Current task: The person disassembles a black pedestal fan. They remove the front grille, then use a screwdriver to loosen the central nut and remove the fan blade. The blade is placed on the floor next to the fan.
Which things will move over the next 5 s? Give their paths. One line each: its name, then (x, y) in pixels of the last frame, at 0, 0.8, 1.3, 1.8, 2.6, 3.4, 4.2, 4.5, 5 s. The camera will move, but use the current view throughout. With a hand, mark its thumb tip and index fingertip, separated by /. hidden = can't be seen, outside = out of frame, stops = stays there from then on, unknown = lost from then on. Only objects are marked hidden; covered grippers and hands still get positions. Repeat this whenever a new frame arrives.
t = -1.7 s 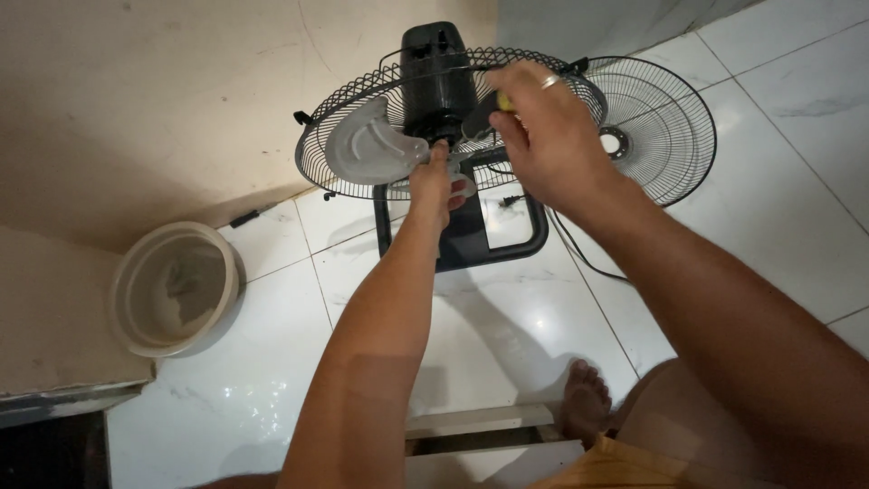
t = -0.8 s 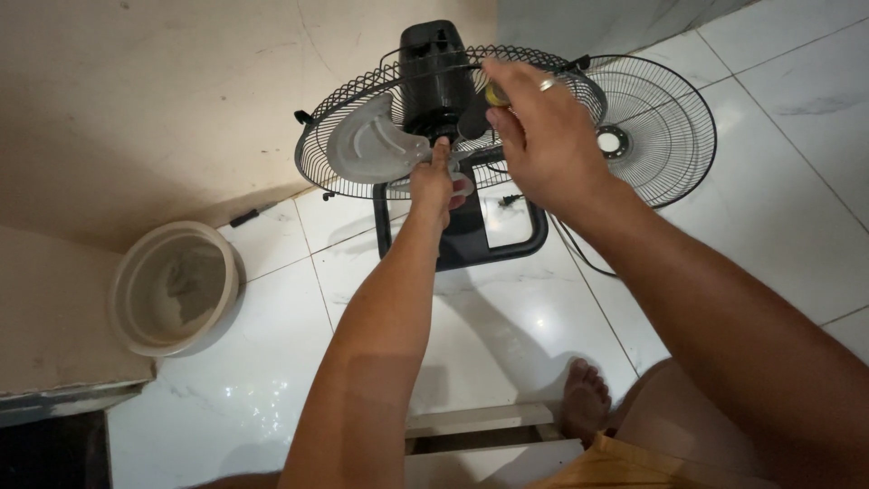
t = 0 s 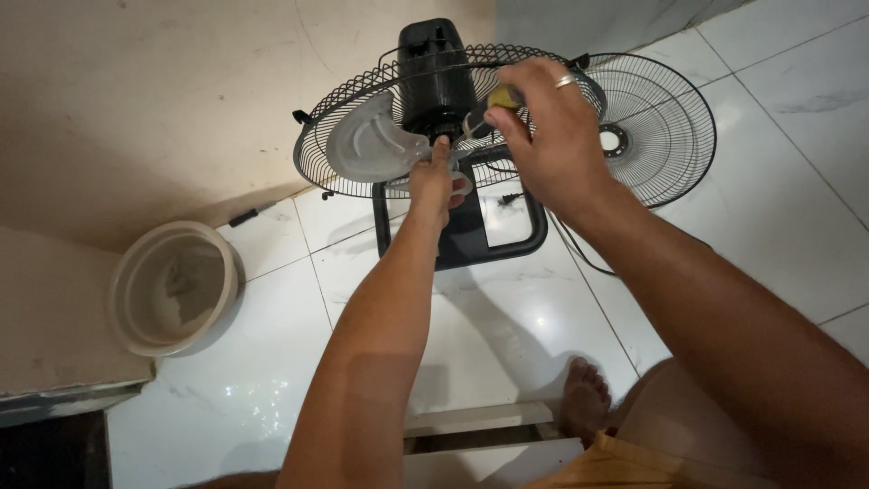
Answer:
right hand: (486, 116)/(503, 67) (481, 105)/(497, 51) (474, 114)/(499, 69) (477, 110)/(485, 62) (487, 115)/(502, 70) (494, 110)/(519, 60) (493, 110)/(498, 57) (489, 112)/(504, 58) (486, 113)/(496, 69)

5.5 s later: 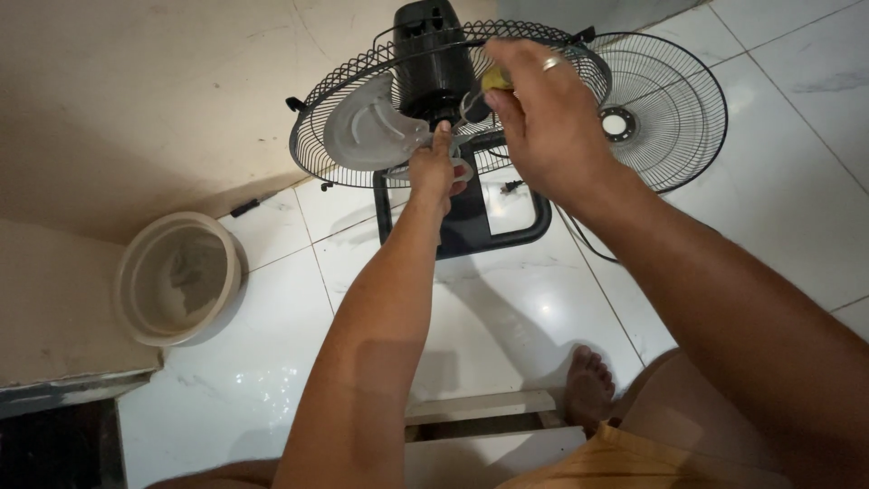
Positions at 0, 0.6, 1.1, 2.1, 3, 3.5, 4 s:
right hand: (489, 95)/(497, 51) (489, 89)/(495, 42) (485, 94)/(490, 37) (499, 90)/(521, 25) (485, 97)/(494, 42) (494, 111)/(512, 56) (485, 113)/(501, 65)

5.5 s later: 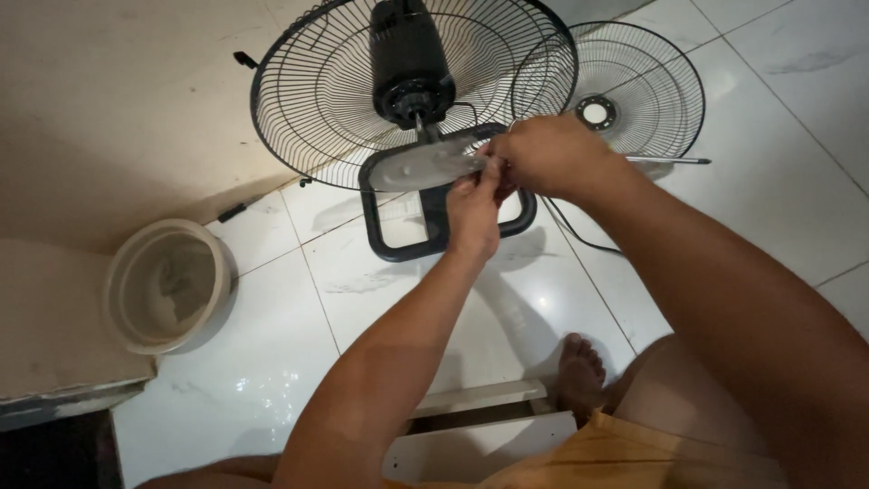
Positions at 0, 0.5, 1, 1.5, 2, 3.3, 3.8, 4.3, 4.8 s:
silver three-blade fan propeller: (448, 163) (512, 133) (653, 84) (671, 58) (658, 105) (647, 91) (655, 69) (647, 71) (652, 87)
black and yellow screwdriver: (631, 159) (706, 149) outside (674, 115) (636, 157) hidden (671, 168) (664, 164) (688, 167)
left hand: (491, 158)/(498, 145) (545, 151)/(561, 151) (690, 137)/(691, 140) (655, 96)/(637, 84) (630, 160)/(625, 145) (589, 146)/(586, 144) (599, 135)/(598, 130) (604, 137)/(598, 130) (620, 164)/(611, 117)
right hand: (501, 192)/(504, 165) (563, 166)/(562, 151) (715, 133)/(711, 121) (663, 58)/(671, 61) (645, 113)/(642, 117) (644, 158)/(644, 159) (619, 142)/(615, 139) (611, 135)/(627, 132) (622, 148)/(631, 135)

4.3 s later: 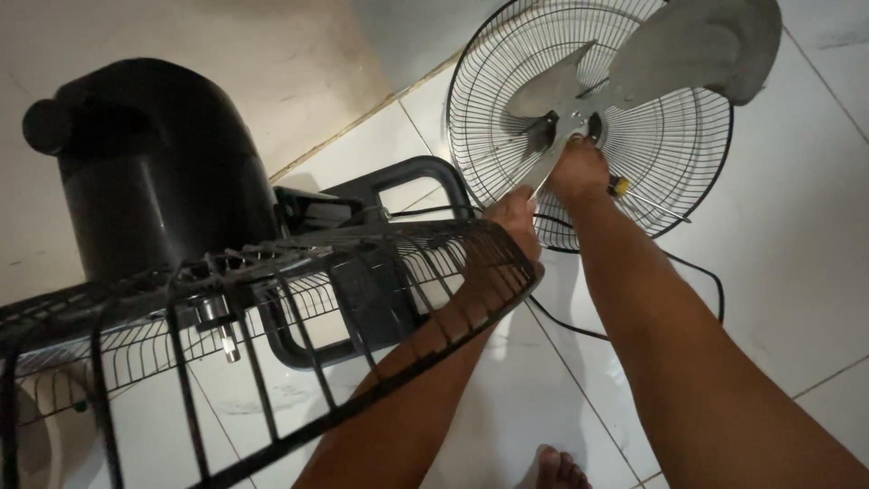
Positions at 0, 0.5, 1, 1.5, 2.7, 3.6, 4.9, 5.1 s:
silver three-blade fan propeller: (584, 109) (594, 124) (664, 107) (671, 109) (631, 156) (631, 177) (631, 191) (629, 195)
black and yellow screwdriver: (622, 189) (648, 214) (689, 255) (764, 330) (706, 309) (721, 319) (716, 322) (709, 323)
left hand: (531, 205)/(525, 190) (557, 232)/(543, 163) (666, 202)/(653, 176) (655, 175)/(637, 124) (638, 207)/(631, 129) (631, 227)/(648, 170) (635, 224)/(646, 216) (633, 221)/(653, 207)
right hand: (556, 154)/(577, 145) (572, 162)/(584, 143) (616, 152)/(617, 147) (685, 220)/(691, 195) (680, 187)/(675, 168) (663, 197)/(664, 167) (669, 201)/(664, 177) (667, 202)/(661, 179)

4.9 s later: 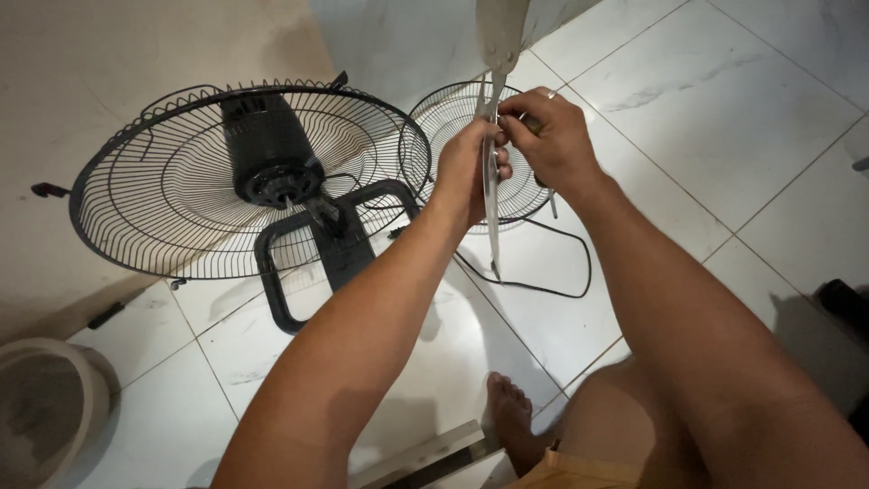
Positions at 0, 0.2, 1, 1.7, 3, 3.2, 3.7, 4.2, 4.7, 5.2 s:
left hand: (493, 127)/(500, 131) (491, 125)/(501, 124) (493, 133)/(501, 116) (491, 131)/(499, 111) (493, 122)/(499, 102) (490, 124)/(496, 104) (491, 121)/(500, 100) (492, 120)/(498, 118) stops

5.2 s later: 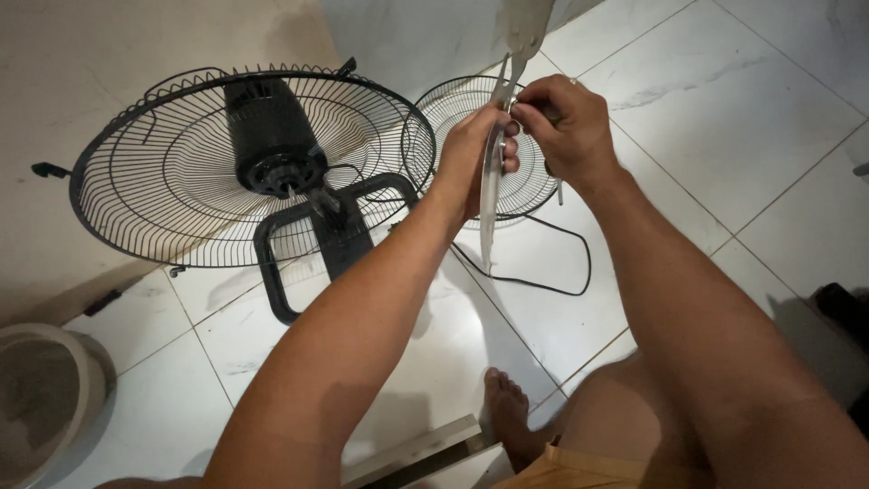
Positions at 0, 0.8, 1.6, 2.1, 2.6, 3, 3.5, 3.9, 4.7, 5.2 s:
silver three-blade fan propeller: (501, 105) (502, 108) (500, 109) (499, 108) (504, 112) (499, 110) (486, 111) (481, 101) (487, 84) (487, 87)
black and yellow screwdriver: (554, 170) (556, 169) (552, 174) (557, 174) (566, 172) (548, 178) (535, 178) (522, 177) (518, 162) (530, 165)
left hand: (504, 119)/(515, 114) (500, 114)/(510, 119) (501, 116)/(512, 119) (500, 114)/(511, 118) (506, 112)/(514, 123) (498, 116)/(507, 125) (488, 115)/(498, 119) (481, 98)/(488, 109) (483, 97)/(498, 90) (483, 101)/(498, 103)
right hand: (517, 107)/(524, 99) (516, 110)/(522, 102) (516, 110)/(521, 107) (513, 112)/(517, 103) (517, 115)/(522, 103) (511, 114)/(512, 106) (505, 106)/(510, 99) (502, 102)/(502, 94) (508, 90)/(508, 83) (506, 95)/(505, 84)

